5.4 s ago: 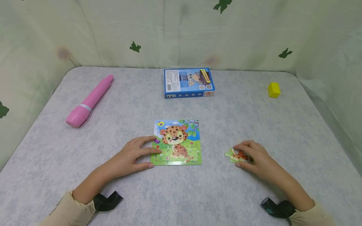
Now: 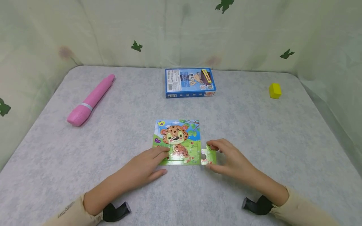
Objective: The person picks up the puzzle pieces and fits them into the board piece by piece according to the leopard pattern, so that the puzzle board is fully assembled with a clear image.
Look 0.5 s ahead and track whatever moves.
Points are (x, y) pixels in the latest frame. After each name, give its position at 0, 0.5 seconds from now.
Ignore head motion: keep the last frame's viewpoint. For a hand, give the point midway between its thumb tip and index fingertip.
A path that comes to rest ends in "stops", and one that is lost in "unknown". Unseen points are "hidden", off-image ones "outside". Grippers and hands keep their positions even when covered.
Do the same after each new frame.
green puzzle piece with leopard tail: (209, 156) (195, 152)
left hand: (164, 162) (175, 166)
right hand: (202, 155) (184, 151)

